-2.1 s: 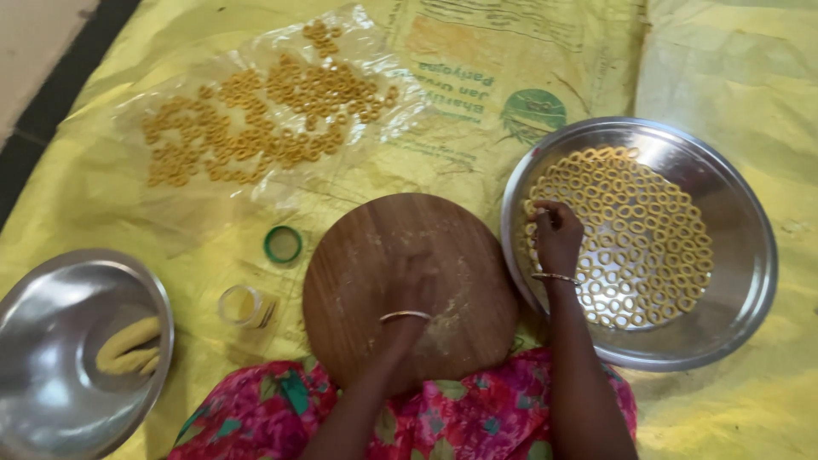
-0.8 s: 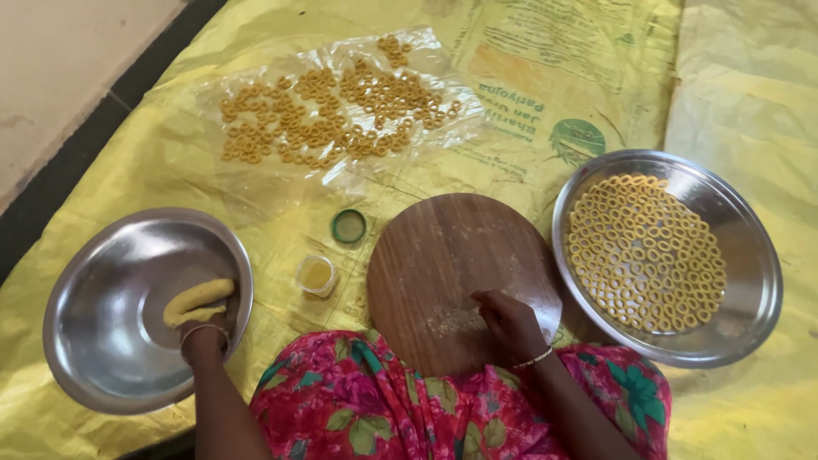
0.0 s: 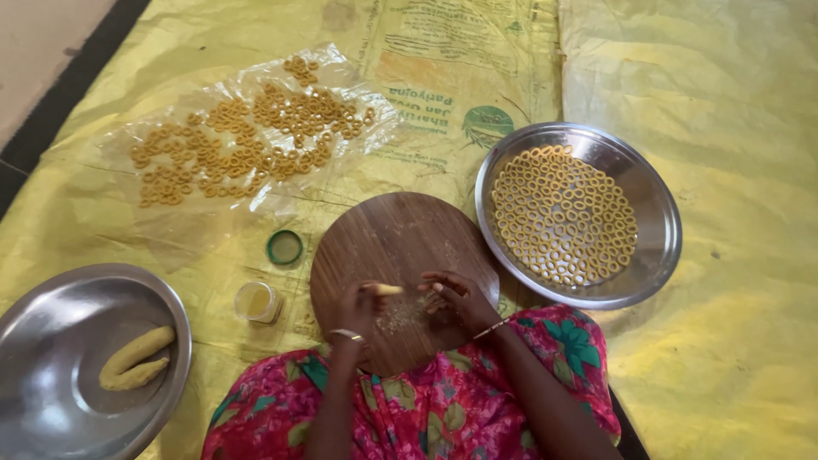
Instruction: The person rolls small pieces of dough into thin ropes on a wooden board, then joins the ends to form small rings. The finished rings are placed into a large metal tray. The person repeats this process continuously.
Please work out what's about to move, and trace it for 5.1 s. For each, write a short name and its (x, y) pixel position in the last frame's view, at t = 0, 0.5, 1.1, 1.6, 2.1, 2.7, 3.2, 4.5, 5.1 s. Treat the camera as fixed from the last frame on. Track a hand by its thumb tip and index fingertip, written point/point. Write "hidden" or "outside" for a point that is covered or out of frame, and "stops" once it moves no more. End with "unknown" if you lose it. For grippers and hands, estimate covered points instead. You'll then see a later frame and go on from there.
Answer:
small piece of yellow dough: (387, 290) (426, 297) (425, 283) (436, 291) hidden hidden (439, 258) hidden (433, 255)
left hand: (368, 286)/(376, 286) (425, 296)/(427, 291) (429, 292)/(420, 277) (432, 290)/(426, 272) (394, 289)/(368, 263) (412, 301)/(371, 262) stops
right hand: (438, 287)/(427, 278) (436, 292)/(430, 289) (436, 291)/(429, 275) (435, 298)/(430, 279) (429, 265)/(435, 243) (386, 212)/(392, 181) (433, 303)/(422, 269) (404, 220)/(412, 185) (422, 302)/(419, 264)

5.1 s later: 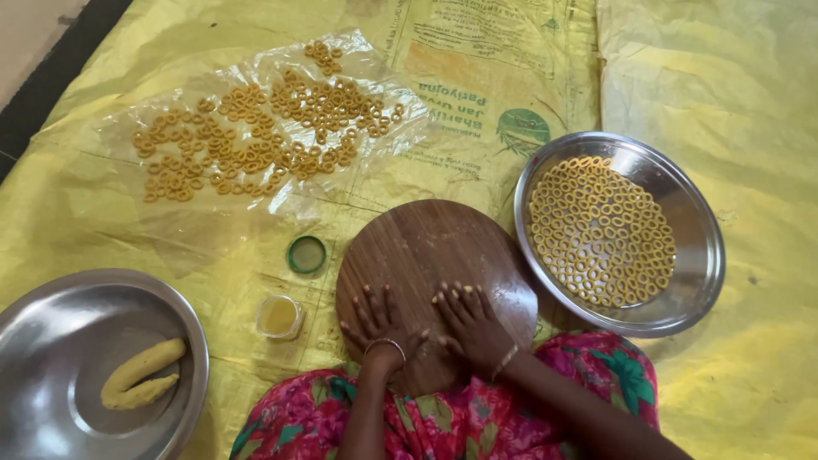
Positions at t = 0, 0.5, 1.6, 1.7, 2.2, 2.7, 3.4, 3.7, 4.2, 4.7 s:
right hand: (442, 336)/(440, 296) (410, 309)/(411, 272) (425, 316)/(433, 273) (436, 343)/(438, 300) (402, 277)/(407, 241) (477, 288)/(471, 271) (424, 330)/(442, 291) (420, 240)/(429, 202) (429, 322)/(421, 297) (425, 256)/(432, 218)

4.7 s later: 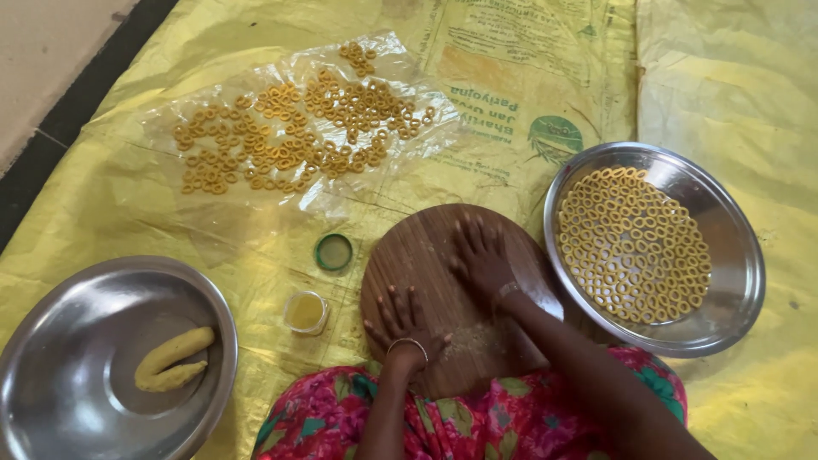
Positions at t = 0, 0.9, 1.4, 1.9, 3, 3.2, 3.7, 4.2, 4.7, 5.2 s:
small piece of yellow dough: hidden hidden (475, 277) hidden (482, 295) (480, 294) (473, 293) (466, 292) (470, 286) (473, 280)
right hand: (450, 262)/(459, 224) (428, 248)/(439, 213) (487, 273)/(482, 263) (437, 233)/(450, 199) (468, 328)/(459, 296) (467, 291)/(458, 278) (451, 268)/(459, 230) (476, 313)/(481, 275) (434, 269)/(441, 231) (440, 282)/(440, 247)

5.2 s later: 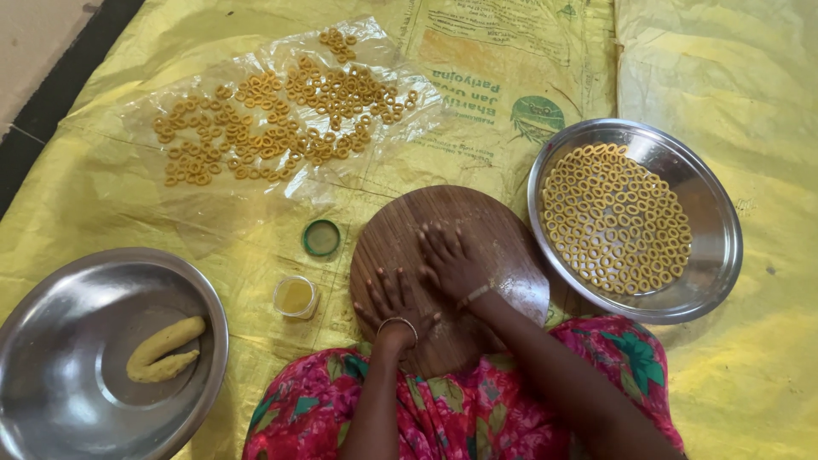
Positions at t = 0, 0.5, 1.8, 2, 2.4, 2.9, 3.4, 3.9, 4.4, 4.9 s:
small piece of yellow dough: (455, 265) (458, 259) (446, 250) (445, 250) (447, 254) (452, 263) (452, 277) (453, 270) (440, 255) (436, 252)
left hand: (440, 317)/(397, 270) (441, 314)/(398, 269) (439, 318)/(396, 270) (438, 318)/(396, 271) (440, 319)/(397, 272) (438, 313)/(397, 271) (402, 295)/(393, 270) (401, 284)/(389, 264) stops
right hand: (423, 268)/(423, 234) (437, 297)/(438, 262) (440, 261)/(454, 223) (440, 261)/(454, 222) (440, 267)/(455, 227) (433, 300)/(446, 256) (432, 324)/(441, 278) (425, 312)/(422, 274) (405, 271)/(416, 230) (427, 256)/(434, 219)

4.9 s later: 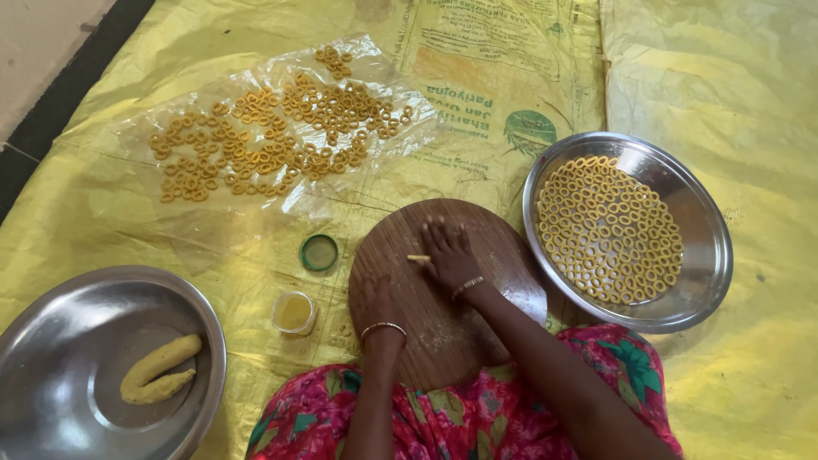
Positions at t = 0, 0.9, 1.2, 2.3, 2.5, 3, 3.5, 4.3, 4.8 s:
small piece of yellow dough: (427, 258) (446, 278) (444, 261) (453, 272) (456, 284) (450, 285) (440, 268) (442, 291) (438, 283)
left hand: (388, 292)/(385, 274) (393, 292)/(386, 277) (391, 293)/(385, 278) (393, 290)/(388, 276) (396, 288)/(391, 276) (389, 287)/(383, 274) (376, 279)/(356, 263) (369, 273)/(344, 262) (368, 275)/(346, 262)
right hand: (418, 262)/(424, 226) (451, 303)/(463, 262) (445, 265)/(462, 227) (431, 304)/(444, 257) (434, 324)/(443, 278) (421, 335)/(426, 288) (401, 301)/(406, 258) (400, 351)/(399, 307) (390, 333)/(386, 291)

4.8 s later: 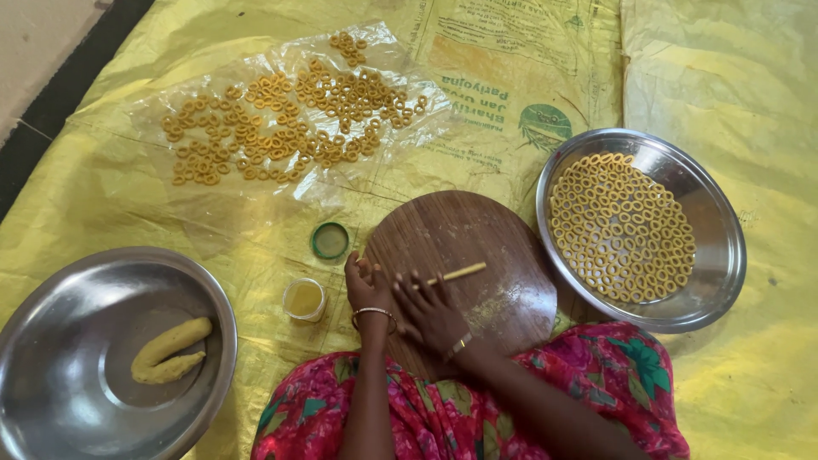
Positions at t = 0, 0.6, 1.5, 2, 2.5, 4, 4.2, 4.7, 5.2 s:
small piece of yellow dough: (446, 277) (438, 260) (452, 285) (454, 267) (448, 254) (467, 247) (470, 274) (461, 246) (457, 257)
right hand: (396, 325)/(394, 283) (400, 275)/(401, 238) (437, 323)/(443, 282) (438, 279)/(451, 238) (447, 250)/(464, 213) (440, 249)/(456, 210) (454, 304)/(463, 263) (417, 252)/(435, 212) (407, 286)/(420, 241)

